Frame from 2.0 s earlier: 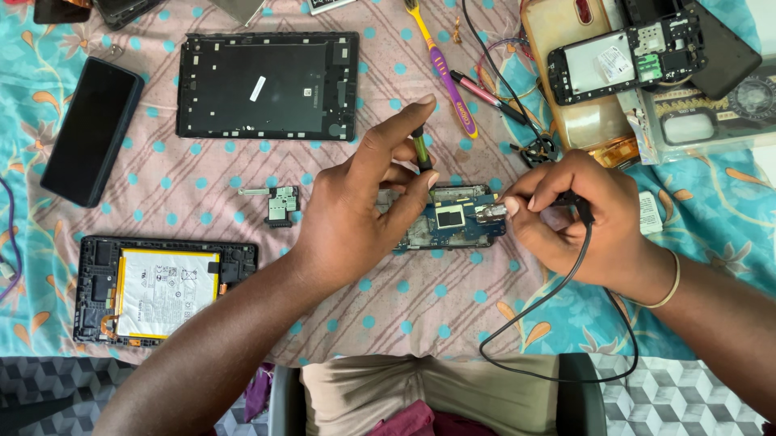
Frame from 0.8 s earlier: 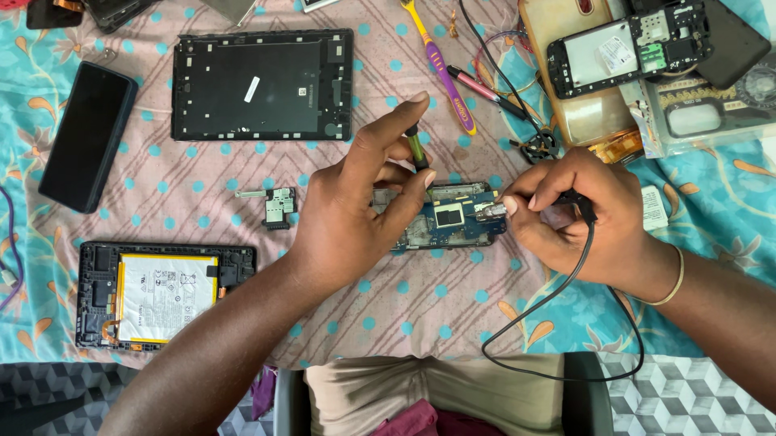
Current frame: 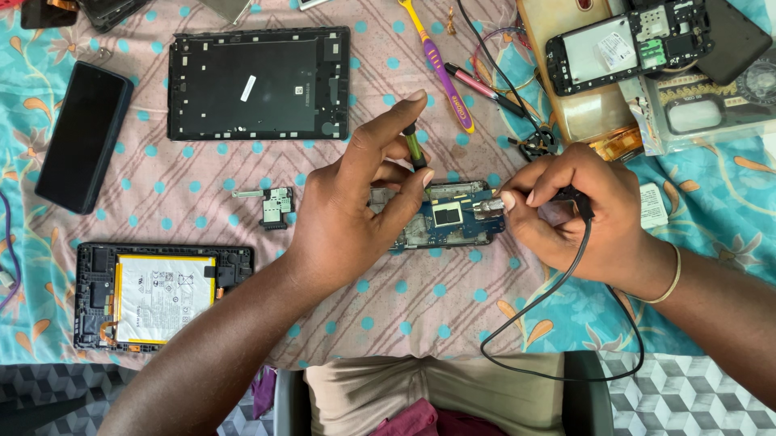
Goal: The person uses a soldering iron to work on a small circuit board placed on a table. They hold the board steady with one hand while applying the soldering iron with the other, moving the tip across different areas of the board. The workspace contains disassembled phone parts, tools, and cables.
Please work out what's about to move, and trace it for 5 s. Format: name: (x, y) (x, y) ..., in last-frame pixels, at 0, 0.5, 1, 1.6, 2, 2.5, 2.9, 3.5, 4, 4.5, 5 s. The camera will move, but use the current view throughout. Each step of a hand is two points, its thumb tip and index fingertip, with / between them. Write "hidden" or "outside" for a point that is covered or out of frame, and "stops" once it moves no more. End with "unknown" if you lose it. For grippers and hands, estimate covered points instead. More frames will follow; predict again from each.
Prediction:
soldering iron with black cord: (538, 201) (539, 202) (539, 207) (537, 206) (538, 212) (538, 208) (541, 217) (539, 209) (538, 206) (539, 219) (532, 243)
right hand: (509, 205)/(544, 192) (508, 207)/(544, 195) (508, 215)/(540, 204) (504, 213)/(538, 201) (506, 218)/(539, 207) (505, 213)/(540, 203) (509, 218)/(544, 213) (508, 212)/(544, 200) (506, 208)/(542, 198) (507, 226)/(539, 216) (501, 246)/(538, 237)

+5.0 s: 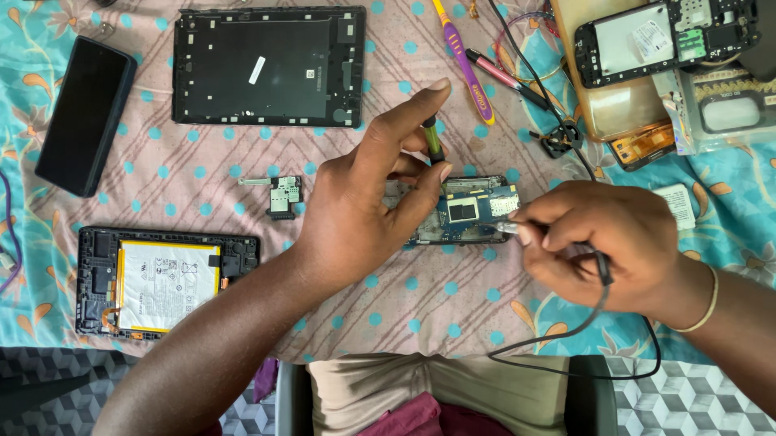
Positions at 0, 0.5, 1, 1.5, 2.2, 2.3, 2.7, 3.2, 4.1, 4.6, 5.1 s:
soldering iron with black cord: (553, 239) (553, 237) (547, 242) (539, 247) (529, 257) (528, 257) (527, 258) (535, 252) (545, 249) (539, 250) (529, 259)
right hand: (519, 241)/(560, 233) (518, 239)/(562, 234) (513, 242)/(553, 236) (506, 247)/(543, 246) (499, 258)/(537, 265) (498, 259)/(535, 266) (497, 261)/(534, 269) (501, 254)/(541, 257) (508, 252)/(547, 253) (503, 249)/(543, 254) (498, 255)/(540, 264)

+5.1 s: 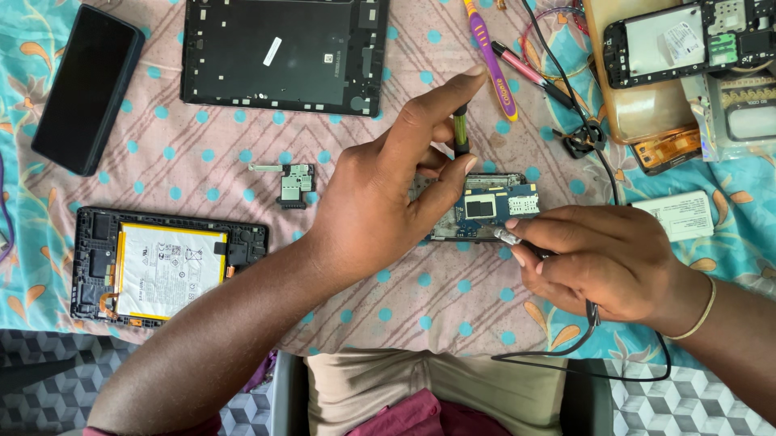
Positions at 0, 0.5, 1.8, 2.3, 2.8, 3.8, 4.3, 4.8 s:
soldering iron with black cord: (546, 256) (537, 262) (519, 262) (494, 226) (486, 224) (561, 212) (558, 211) (480, 258)
green and black screwdriver: (461, 131) (463, 129) (464, 144) (469, 122) (473, 100) (467, 97) (465, 98) (446, 95)
left hand: (470, 164)/(462, 77) (473, 163)/(459, 81) (477, 151)/(464, 57) (496, 174)/(487, 49) (491, 148)/(472, 26) (471, 133)/(475, 19) (470, 137)/(470, 19) (459, 135)/(439, 11)
right hand: (513, 251)/(559, 261) (511, 258)/(549, 270) (503, 246)/(531, 279) (485, 225)/(481, 221) (479, 224)/(469, 215) (529, 211)/(551, 211) (523, 214)/(544, 210) (476, 250)/(479, 261)

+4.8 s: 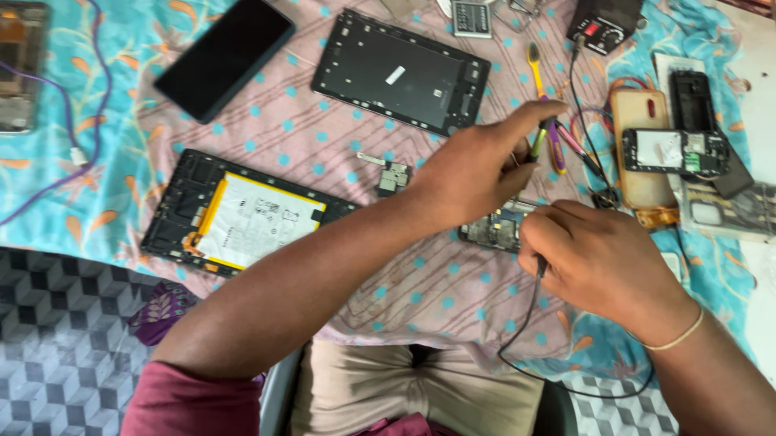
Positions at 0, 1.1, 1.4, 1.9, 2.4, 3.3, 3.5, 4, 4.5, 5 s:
soldering iron with black cord: (541, 248) (540, 250) (535, 255) (529, 262) (481, 280) (478, 288) stops
right hand: (531, 247)/(547, 246) (533, 250)/(549, 247) (531, 256)/(540, 255) (525, 260)/(534, 261) (484, 273)/(494, 283) (485, 272)/(487, 281) (484, 270)/(488, 280) (482, 277)/(492, 288) stops

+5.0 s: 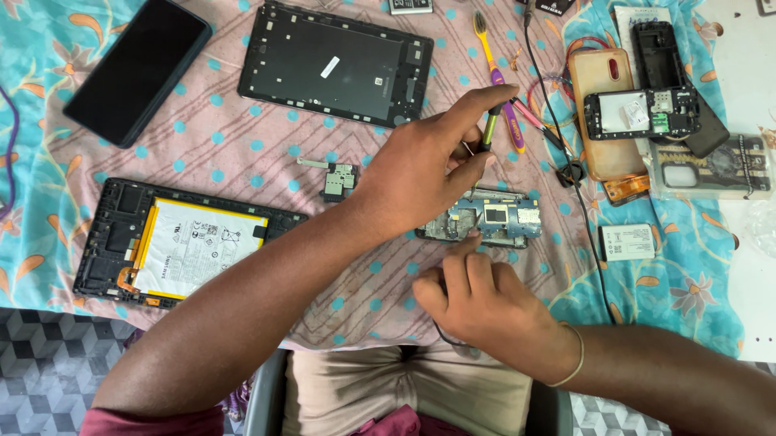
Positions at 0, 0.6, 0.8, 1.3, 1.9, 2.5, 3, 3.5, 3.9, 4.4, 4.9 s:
soldering iron with black cord: (449, 279) (447, 287) (444, 290) (443, 291) (442, 289) (442, 289) (443, 283) (443, 283) (443, 281) (654, 164) (587, 195)
green and black screwdriver: (489, 131) (487, 133) (486, 133) (487, 134) (491, 144) (492, 145) (491, 146) (489, 146) (490, 148) (491, 148) (489, 155)
left hand: (484, 159)/(512, 82) (482, 161)/(508, 84) (480, 161)/(507, 85) (481, 163)/(506, 87) (482, 170)/(513, 103) (486, 171)/(512, 106) (484, 172)/(513, 107) (483, 173)/(511, 107) (482, 176)/(513, 107) (488, 175)/(517, 104) (482, 186)/(509, 114)
right hand: (450, 264)/(459, 277) (446, 272)/(458, 286) (445, 274)/(457, 289) (444, 275)/(456, 289) (442, 270)/(453, 286) (441, 269)/(453, 283) (441, 266)/(454, 276) (439, 265)/(453, 278) (442, 263)/(452, 276) (630, 167)/(658, 162) (575, 193)/(604, 187)

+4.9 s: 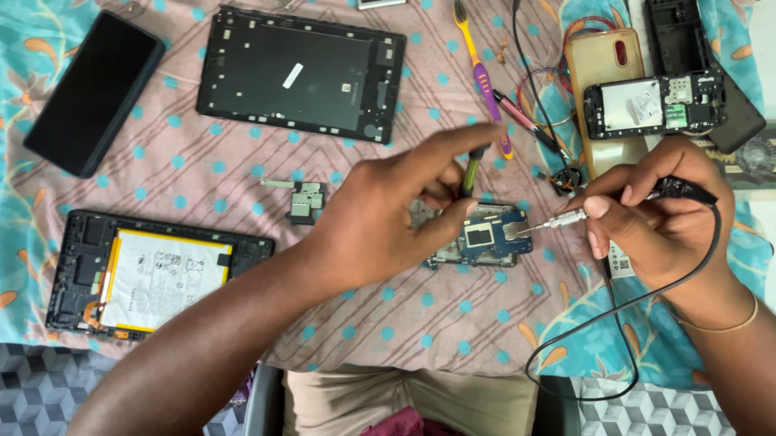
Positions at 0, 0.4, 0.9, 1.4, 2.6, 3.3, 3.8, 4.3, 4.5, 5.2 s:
soldering iron with black cord: (612, 206) (599, 203) (598, 203) (609, 178) (605, 204) (603, 215) (586, 221) (584, 227) (586, 237) (593, 234)
blue circuit board: (479, 237) (491, 231) (491, 225) (492, 222) (489, 226) (484, 225) (481, 225) stops
left hand: (467, 207)/(491, 126) (473, 204)/(512, 132) (479, 195)/(514, 125) (472, 199)/(514, 133) (468, 201)/(509, 134) (457, 192)/(501, 116) (457, 190)/(499, 114) (458, 208)/(500, 134) (471, 214)/(510, 142) (475, 234)/(523, 174)
right hand: (597, 202)/(638, 196) (584, 202)/(618, 193) (581, 201)/(615, 191) (591, 176)/(622, 174) (586, 203)/(616, 194) (581, 214)/(607, 207) (563, 224)/(590, 212) (565, 229)/(592, 219) (564, 241)/(590, 226) (573, 234)/(599, 221)

